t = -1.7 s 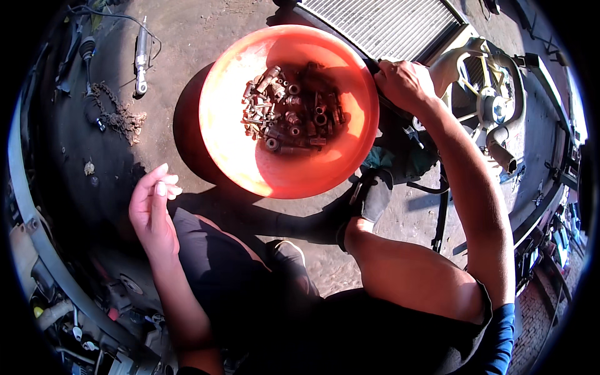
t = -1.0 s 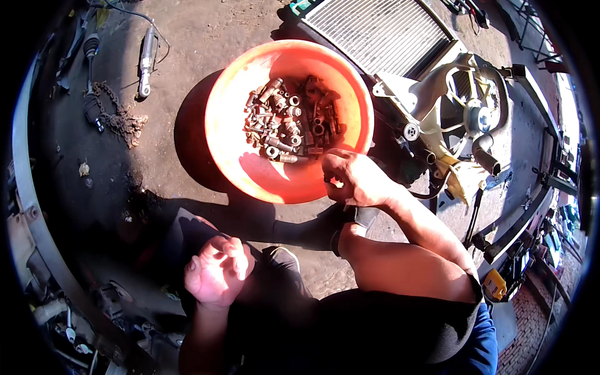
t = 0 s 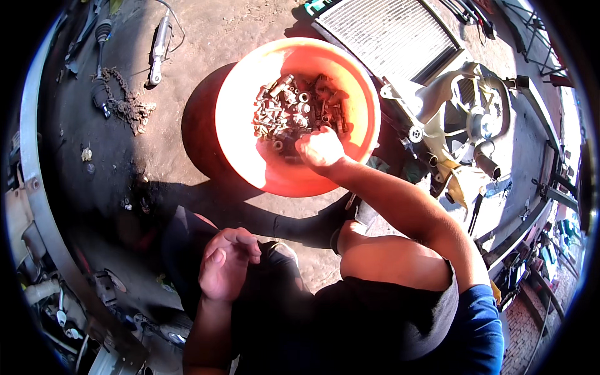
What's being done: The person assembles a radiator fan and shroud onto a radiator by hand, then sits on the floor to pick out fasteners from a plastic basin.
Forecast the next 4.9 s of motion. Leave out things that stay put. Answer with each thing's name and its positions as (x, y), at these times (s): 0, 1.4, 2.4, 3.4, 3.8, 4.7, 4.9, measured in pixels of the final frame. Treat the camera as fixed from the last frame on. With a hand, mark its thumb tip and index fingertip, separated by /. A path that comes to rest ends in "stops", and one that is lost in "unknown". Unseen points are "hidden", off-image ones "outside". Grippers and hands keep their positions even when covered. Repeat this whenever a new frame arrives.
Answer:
left hand: (213, 254)/(249, 241) (228, 236)/(258, 223) (230, 237)/(261, 224) (229, 236)/(257, 225) (227, 238)/(257, 228) stops
right hand: (302, 150)/(306, 153) (381, 98)/(382, 94) (381, 97)/(382, 92) (383, 95)/(385, 91) stops

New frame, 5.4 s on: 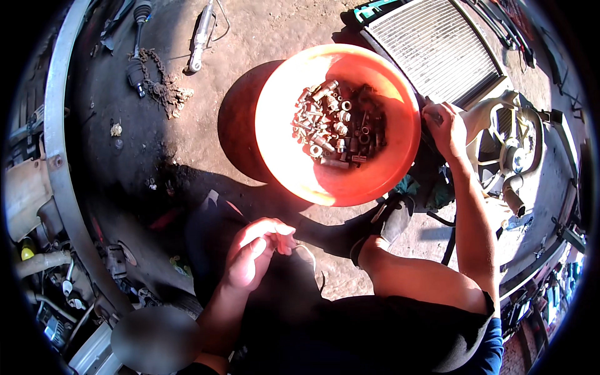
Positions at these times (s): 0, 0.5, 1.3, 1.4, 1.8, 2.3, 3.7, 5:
left hand: (257, 240)/(287, 231) (261, 222)/(287, 218) (262, 184)/(282, 187) (258, 181)/(280, 185) (291, 189)/(305, 195) (287, 196)/(303, 199) (351, 159)/(351, 146) (215, 175)/(218, 148)
right hand: (424, 113)/(428, 111) (424, 113)/(425, 110) (393, 228)/(389, 233) (393, 231)/(389, 237) (477, 234)/(476, 231) (493, 251)/(491, 239) (394, 235)/(390, 230) (393, 178)/(391, 166)

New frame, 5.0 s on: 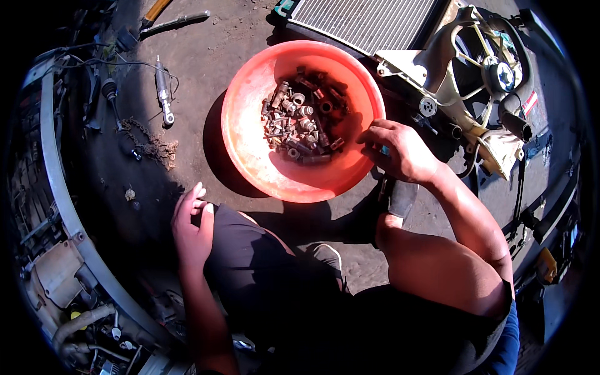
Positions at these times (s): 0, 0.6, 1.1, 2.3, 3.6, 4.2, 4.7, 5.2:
long rusty socket: (316, 159) (316, 159) (316, 159) (316, 159) (316, 159) (316, 159) (311, 155) (305, 151)
left hand: (207, 208)/(201, 185) (215, 251)/(207, 235) (214, 255)/(205, 240) (215, 246)/(208, 231) (217, 255)/(208, 240) stops
right hand: (371, 153)/(365, 141) (344, 110)/(336, 110) (343, 94)/(339, 94) (346, 120)/(347, 118) (324, 120)/(326, 114) (324, 148)/(318, 138) (315, 148)/(313, 138) (322, 151)/(325, 140)

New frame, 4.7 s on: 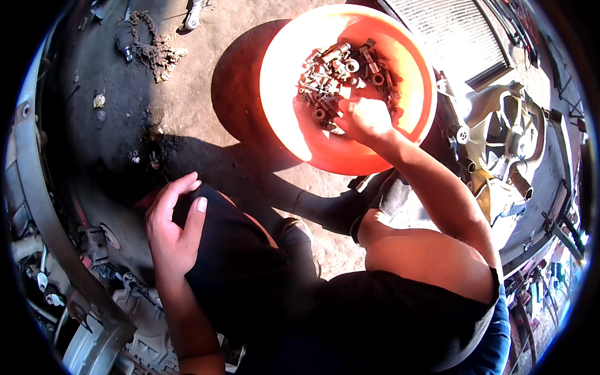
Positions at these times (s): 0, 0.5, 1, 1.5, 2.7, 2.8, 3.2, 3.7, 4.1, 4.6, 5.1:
long rusty socket: (337, 125) (335, 119) (395, 108) (361, 111) stops
small dark bolt: hidden hidden hidden hidden hidden hidden hidden hidden hidden (369, 159) (435, 220)
right hand: (339, 120)/(344, 110) (346, 127)/(354, 118) (407, 118)/(411, 110) (365, 117)/(368, 109) (356, 127)/(358, 123) (358, 127)/(359, 120) (380, 108)/(372, 104) (352, 121)/(354, 111) (304, 74)/(305, 74) (373, 162)/(372, 151) (437, 224)/(436, 221)

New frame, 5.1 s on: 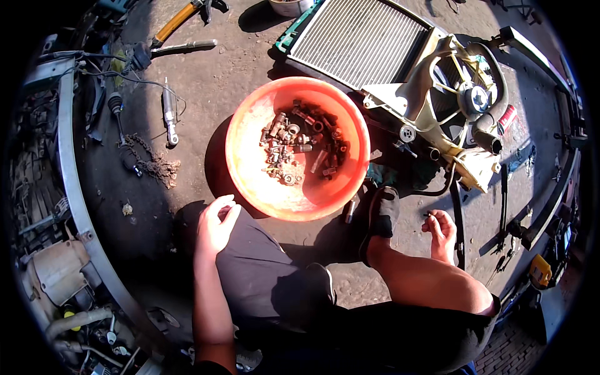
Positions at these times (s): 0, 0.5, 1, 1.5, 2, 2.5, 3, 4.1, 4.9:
small dark bolt: (427, 215) (447, 190) hidden hidden hidden hidden hidden hidden hidden
left hand: (237, 207)/(231, 197) (223, 206)/(222, 199) (208, 206)/(208, 201) (207, 206)/(207, 200) (211, 204)/(210, 199) (208, 208)/(208, 203) (208, 215)/(207, 209) (197, 227)/(199, 222) (207, 228)/(204, 221)
right hand: (431, 217)/(430, 215) (448, 194)/(448, 190) (441, 174)/(441, 172) (441, 164)/(442, 162) (443, 162)/(446, 161) stops

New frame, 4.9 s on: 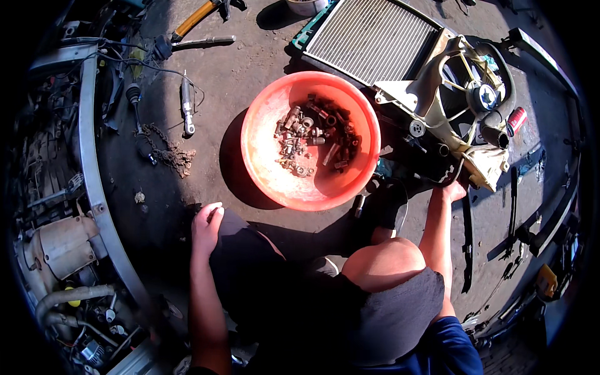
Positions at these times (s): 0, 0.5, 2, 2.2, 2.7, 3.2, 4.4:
left hand: (221, 209)/(219, 204) (235, 202)/(229, 190) (265, 172)/(266, 166) (260, 174)/(260, 168) (260, 169)/(260, 163) (263, 165)/(260, 159) (256, 172)/(254, 165)

